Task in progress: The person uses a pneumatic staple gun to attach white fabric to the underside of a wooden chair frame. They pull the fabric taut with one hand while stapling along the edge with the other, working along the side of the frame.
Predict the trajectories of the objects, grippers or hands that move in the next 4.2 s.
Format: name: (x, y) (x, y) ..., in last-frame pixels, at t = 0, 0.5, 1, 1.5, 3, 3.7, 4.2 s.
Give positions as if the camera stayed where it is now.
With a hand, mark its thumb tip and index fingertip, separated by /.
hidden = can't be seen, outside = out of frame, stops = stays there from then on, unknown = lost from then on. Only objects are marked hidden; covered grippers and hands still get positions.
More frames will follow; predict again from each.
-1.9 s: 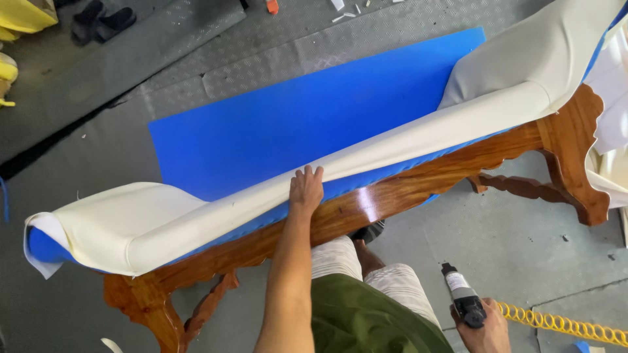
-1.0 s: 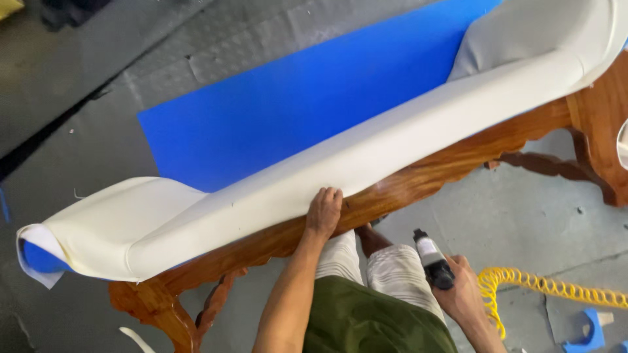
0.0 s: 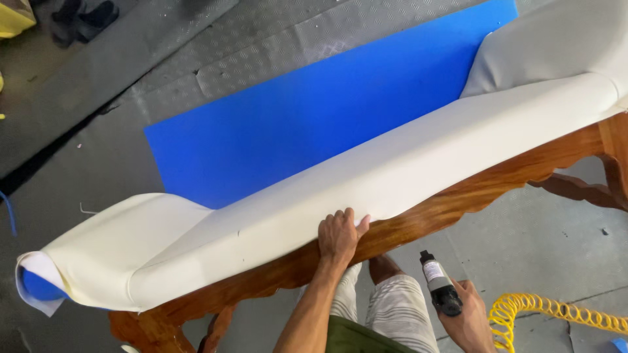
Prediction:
grey and black pneumatic staple gun: (440, 284) (408, 267) (420, 276) (413, 279) (389, 316) (371, 306) (353, 285)
white upholstery fabric: (343, 190) (336, 186) (342, 185) (342, 195) (375, 198) (373, 201) (365, 198)
left hand: (370, 219)/(349, 227) (355, 215)/(345, 211) (349, 222)/(346, 222) (345, 235)/(344, 221) (349, 229)/(354, 226) (348, 230)/(352, 229) (345, 225)/(360, 227)
right hand: (440, 303)/(442, 282) (410, 284)/(410, 256) (424, 297)/(423, 268) (419, 301)/(417, 264) (383, 328)/(394, 299) (368, 316)/(382, 290) (347, 297)/(363, 270)

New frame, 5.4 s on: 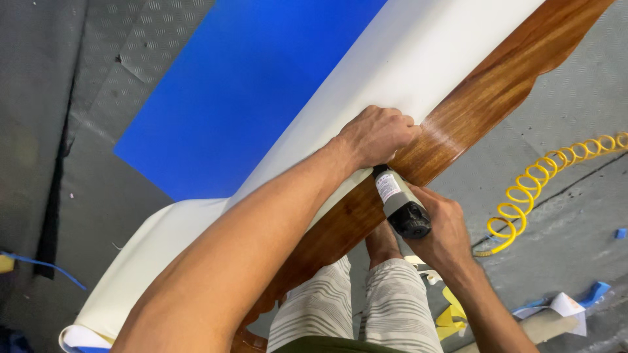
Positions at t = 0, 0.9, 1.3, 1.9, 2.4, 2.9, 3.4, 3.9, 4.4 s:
grey and black pneumatic staple gun: (399, 202) (403, 204) (403, 206) (403, 201) (416, 258) (442, 293) (476, 307) (479, 287) (462, 259)
white upholstery fabric: (358, 108) (357, 107) (355, 108) (356, 107) (355, 95) (358, 92) (336, 135) (329, 136) (354, 117)
left hand: (392, 128)/(399, 139) (393, 129)/(405, 140) (393, 132)/(401, 142) (397, 131)/(406, 140) (399, 147)/(402, 146) (402, 141)/(404, 146) (364, 209)/(370, 189) (309, 176)/(292, 165) (336, 204)/(298, 186)
right hand: (398, 215)/(398, 183) (403, 219)/(400, 183) (399, 218)/(400, 185) (403, 218)/(401, 187) (413, 276)/(413, 237) (442, 309)/(441, 273) (476, 326)/(476, 290) (485, 293)/(477, 266) (470, 250)/(469, 222)

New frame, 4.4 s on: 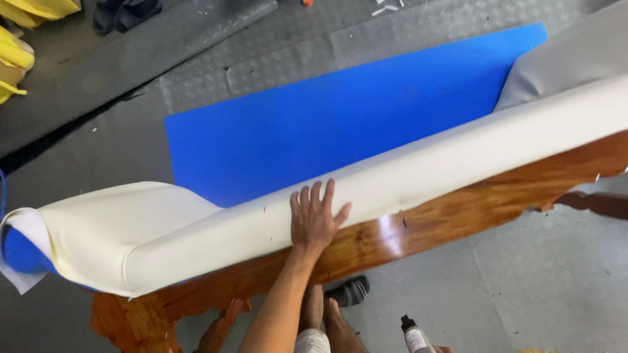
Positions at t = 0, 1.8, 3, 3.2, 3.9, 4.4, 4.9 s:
grey and black pneumatic staple gun: (417, 339) (472, 188) (483, 180) (481, 181) (463, 177) (446, 178) (429, 179)
white upholstery fabric: (363, 191) (363, 191) (363, 191) (363, 191) (351, 176) (336, 159) (340, 159)
left hand: (351, 206)/(329, 180) (354, 188)/(336, 157) (361, 194)/(339, 161) (358, 192)/(337, 163) (338, 200)/(346, 179) (326, 193)/(340, 182) (336, 194)/(347, 185)
right hand: (427, 332)/(435, 305) (473, 201)/(495, 177) (477, 197)/(502, 180) (463, 200)/(500, 179) (473, 184)/(484, 173) unknown

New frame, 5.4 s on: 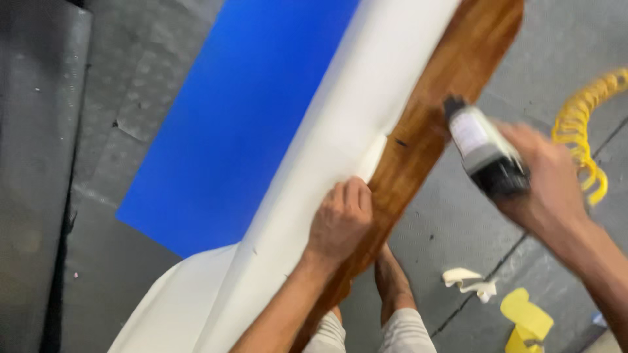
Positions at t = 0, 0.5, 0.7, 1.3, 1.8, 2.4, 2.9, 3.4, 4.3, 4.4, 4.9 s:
grey and black pneumatic staple gun: (484, 150) (472, 257) (469, 252) (451, 193) (440, 179) (447, 176) (443, 188) (442, 191) (442, 180) (444, 180) (442, 196)
white upholstery fabric: (339, 137) (349, 137) (347, 142) (357, 139) (357, 134) (362, 134) (366, 136) (371, 135) (376, 130) stops
left hand: (355, 197)/(355, 185) (317, 103)/(320, 96) (348, 154)/(315, 113) (379, 172)/(317, 126) (380, 170)/(319, 127) (381, 170)/(319, 126) (387, 171)/(322, 126) (387, 174)/(323, 128) (374, 190)/(324, 127) (373, 187)/(324, 126) (368, 185)/(324, 126)
right hand: (485, 171)/(483, 129) (475, 265)/(466, 236) (469, 269)/(461, 224) (455, 220)/(439, 173) (439, 195)/(431, 165) (438, 199)/(450, 190) (437, 207)/(445, 195) (437, 209)/(433, 181) (429, 202)/(437, 185) (437, 206)/(442, 187) (438, 223)/(445, 210)

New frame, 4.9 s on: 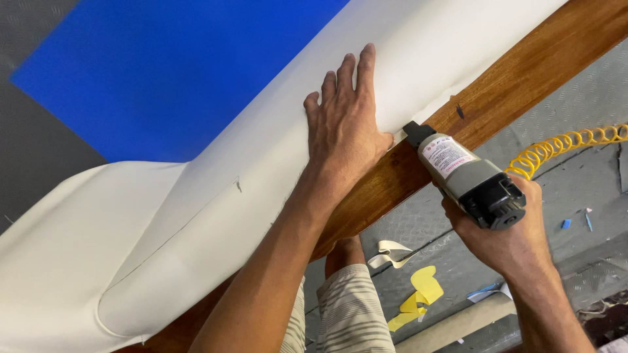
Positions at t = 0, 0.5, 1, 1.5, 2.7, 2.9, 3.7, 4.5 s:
grey and black pneumatic staple gun: (464, 176) (462, 170) (451, 185) (447, 180) (430, 281) (427, 290) (406, 286) (411, 261)
white upholstery fabric: (386, 78) (387, 76) (387, 79) (388, 81) (363, 103) (354, 117) (350, 99) (379, 84)
left hand: (382, 140)/(365, 48) (375, 137)/(365, 48) (386, 147)/(368, 50) (381, 141)/(368, 48) (319, 170)/(348, 146) (319, 172)/(335, 156) (320, 162)/(323, 147) (344, 160)/(347, 144)
right hand: (449, 202)/(459, 191) (447, 197)/(456, 180) (436, 212)/(447, 202) (432, 205)/(436, 191) (426, 301)/(434, 264) (422, 315)/(429, 274) (400, 309)/(408, 264) (401, 282)/(412, 240)

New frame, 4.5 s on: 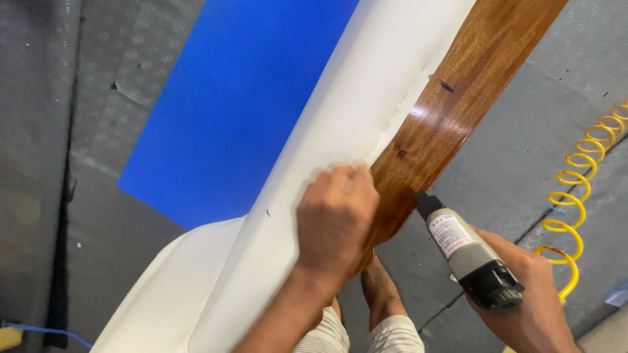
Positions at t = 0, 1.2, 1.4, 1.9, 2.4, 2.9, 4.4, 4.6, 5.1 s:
grey and black pneumatic staple gun: (468, 254) (462, 186) (463, 178) (461, 172) (459, 199) (452, 193) (438, 209) (452, 220) (489, 280)
white upholstery fabric: (363, 93) (356, 109) (355, 109) (351, 113) (347, 115) (349, 117) (346, 125) (348, 135) (342, 140)
left hand: (355, 168)/(353, 153) (378, 183)/(312, 135) (380, 183)/(314, 135) (381, 183)/(315, 136) (382, 183)/(315, 136) (382, 183)/(316, 137) (367, 211)/(313, 138) (364, 231)/(313, 155) (327, 239)/(332, 223)
right hand: (464, 279)/(462, 231) (457, 210)/(454, 175) (458, 208)/(461, 181) (453, 199)/(466, 192) (454, 228)/(459, 204) (441, 219)/(450, 208) (433, 236)/(441, 223) (443, 251)/(443, 230) (474, 292)/(474, 256)

